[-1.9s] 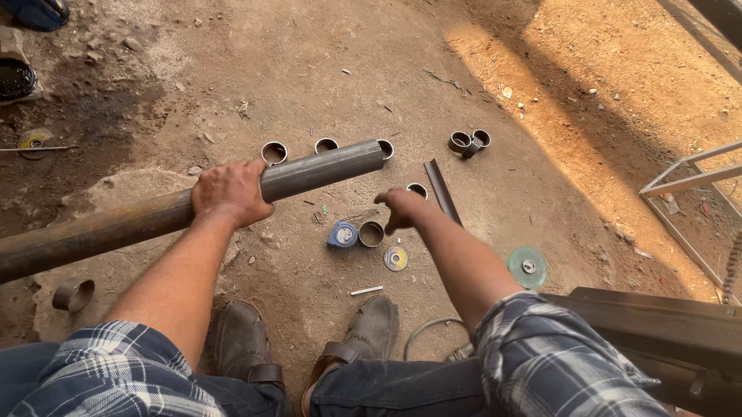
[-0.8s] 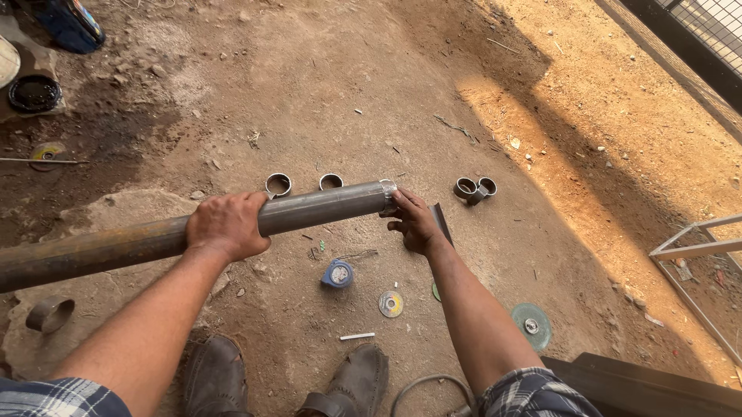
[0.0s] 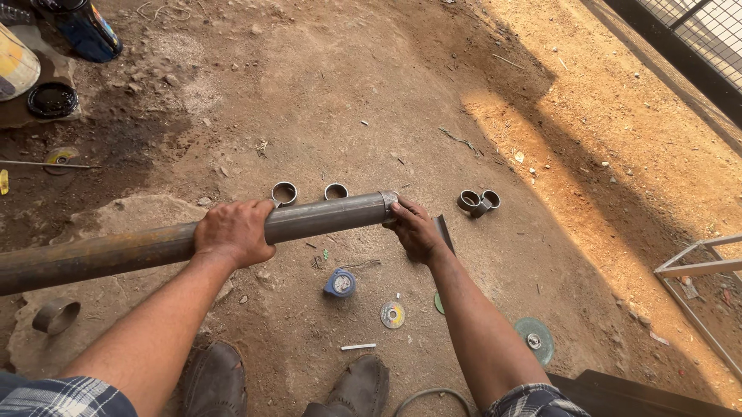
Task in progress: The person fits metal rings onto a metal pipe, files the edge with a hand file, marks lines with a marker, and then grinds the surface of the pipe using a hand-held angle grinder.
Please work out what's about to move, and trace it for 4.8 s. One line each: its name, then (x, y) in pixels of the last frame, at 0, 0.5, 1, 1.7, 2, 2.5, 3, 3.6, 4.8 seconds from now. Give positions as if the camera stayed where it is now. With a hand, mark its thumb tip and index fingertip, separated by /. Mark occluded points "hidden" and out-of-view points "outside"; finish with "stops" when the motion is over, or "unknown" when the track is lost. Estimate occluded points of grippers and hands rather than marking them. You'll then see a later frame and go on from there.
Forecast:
long steel pipe: (195, 240) (193, 241) (190, 243) (191, 239) (185, 239) (222, 229) (268, 210) (269, 207) (252, 209)
metal ring: (391, 206) (393, 208) (387, 208) (385, 204) (372, 205) (373, 205) (376, 194) (375, 190) (372, 189)
dark angle-iron bar: (448, 240) (448, 240) (448, 240) (448, 240) (448, 240) (493, 292) (557, 237) (458, 203) (444, 208)
left hand: (267, 247)/(265, 217) (267, 247)/(264, 217) (267, 246)/(265, 220) (265, 247)/(265, 215) (272, 256)/(267, 207) (371, 244)/(351, 188) (374, 223)/(362, 173) (370, 216)/(359, 169) (367, 213)/(356, 169)
right hand: (394, 201)/(383, 194) (431, 178)/(415, 172) (413, 179)/(381, 172) (417, 187)/(405, 177) (475, 201)/(468, 192) (450, 284)/(464, 280) (481, 254)/(479, 258) (392, 225)/(407, 198) (387, 231)/(396, 208)

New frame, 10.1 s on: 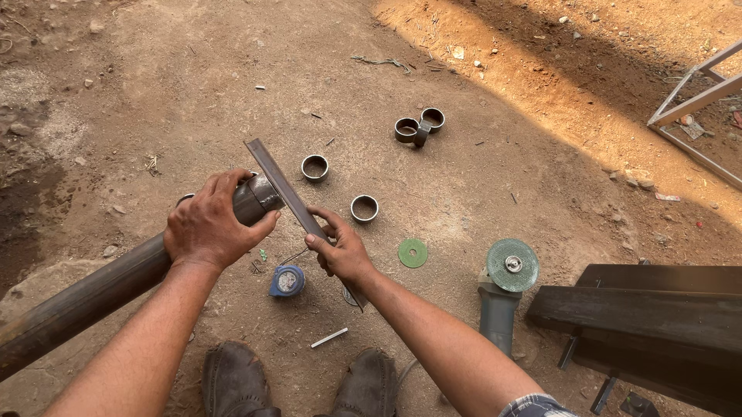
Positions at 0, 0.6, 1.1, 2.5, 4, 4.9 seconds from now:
long steel pipe: (137, 272) (135, 273) (133, 275) (138, 271) (129, 279) (117, 280)
dark angle-iron bar: (307, 221) (310, 224) (313, 220) (310, 222) (419, 225) (428, 227)
left hand: (272, 219)/(242, 177) (272, 217)/(245, 178) (272, 219)/(240, 177) (274, 217)/(245, 179) (280, 224)/(251, 182) (286, 210)/(259, 180)
right hand: (307, 238)/(312, 207) (307, 239)/(313, 208) (310, 235)/(316, 206) (308, 240)/(313, 208) (415, 232)/(428, 213) (424, 241)/(440, 221)

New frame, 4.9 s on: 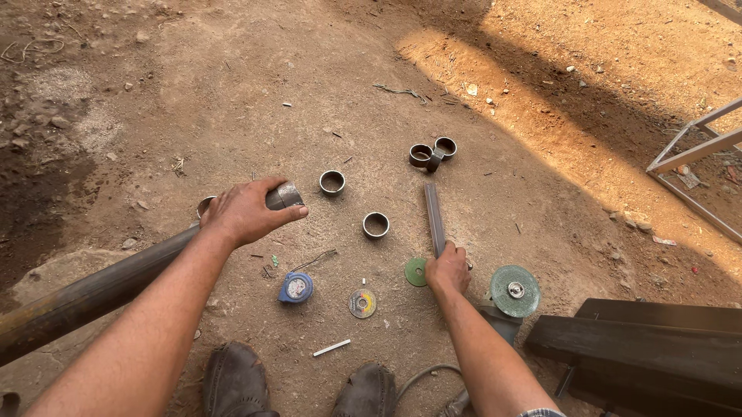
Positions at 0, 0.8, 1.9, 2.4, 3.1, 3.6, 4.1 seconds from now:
long steel pipe: (146, 268) (151, 263) (160, 263) (167, 256) stops
left hand: (310, 217)/(285, 186) (308, 225)/(284, 184) (307, 236)/(283, 174) (307, 210)/(286, 174) (305, 212)/(286, 181) (302, 204)/(289, 179) (305, 204)/(286, 179)
right hand: (433, 261)/(450, 242) (422, 253)/(443, 225) (417, 251)/(435, 217) (409, 237)/(429, 209) (301, 222)/(317, 180) (301, 208)/(313, 181) (304, 215)/(317, 182)

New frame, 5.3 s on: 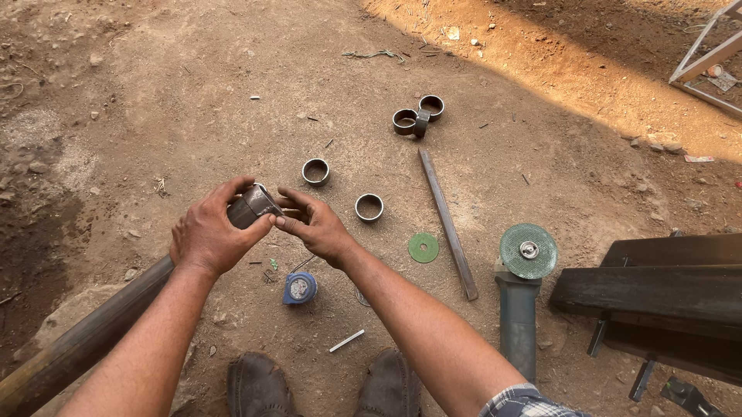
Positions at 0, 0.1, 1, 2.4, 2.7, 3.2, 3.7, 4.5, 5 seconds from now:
long steel pipe: (137, 299) (138, 298) (138, 301) (108, 356) (101, 361) (101, 362) (103, 360) (100, 362) (100, 366)
metal ring: (262, 203) (262, 202) (268, 204) (274, 216) (274, 221) (275, 220) (276, 222) stops
thin marking stick: hidden hidden hidden (334, 243) (295, 186) (258, 202) (248, 210) stops
left hand: (273, 224)/(252, 186) (273, 222)/(250, 187) (282, 227)/(246, 176) (208, 306)/(179, 279) (211, 314)/(183, 269) (203, 311)/(183, 269) (201, 310)/(184, 269) (185, 318)/(186, 282) (193, 323)/(191, 276)
right hand: (273, 220)/(280, 189) (274, 218)/(279, 189) (337, 229)/(334, 211) (340, 253)/(339, 244) (297, 197)/(294, 191) (258, 212)/(260, 207) (253, 215)/(246, 209) stops

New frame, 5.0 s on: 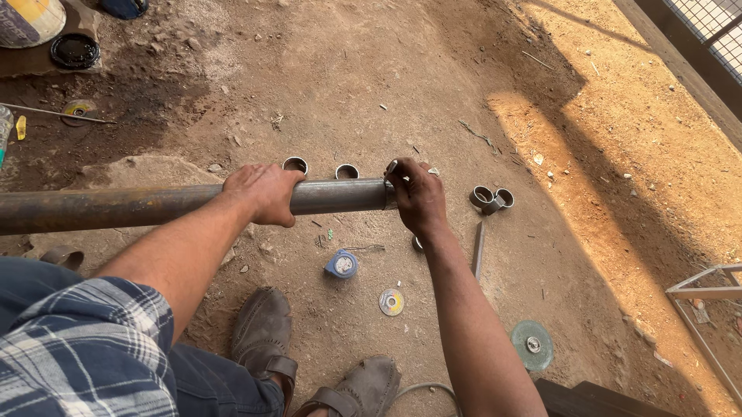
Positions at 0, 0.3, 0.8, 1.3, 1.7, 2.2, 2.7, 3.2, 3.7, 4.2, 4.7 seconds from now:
thin marking stick: (391, 169) (387, 161) (390, 168) (391, 174) (390, 164) (391, 167) (388, 166) (390, 164) (387, 173) (382, 156) (386, 162)
left hand: (284, 222)/(299, 187) (290, 218)/(293, 185) (289, 223)/(294, 191) (284, 224)/(294, 195) (283, 199)/(306, 174) (286, 208)/(300, 185) (287, 220)/(303, 188) (289, 197)/(307, 184) (286, 224)/(306, 192) (300, 217)/(312, 183) (294, 210)/(307, 185)

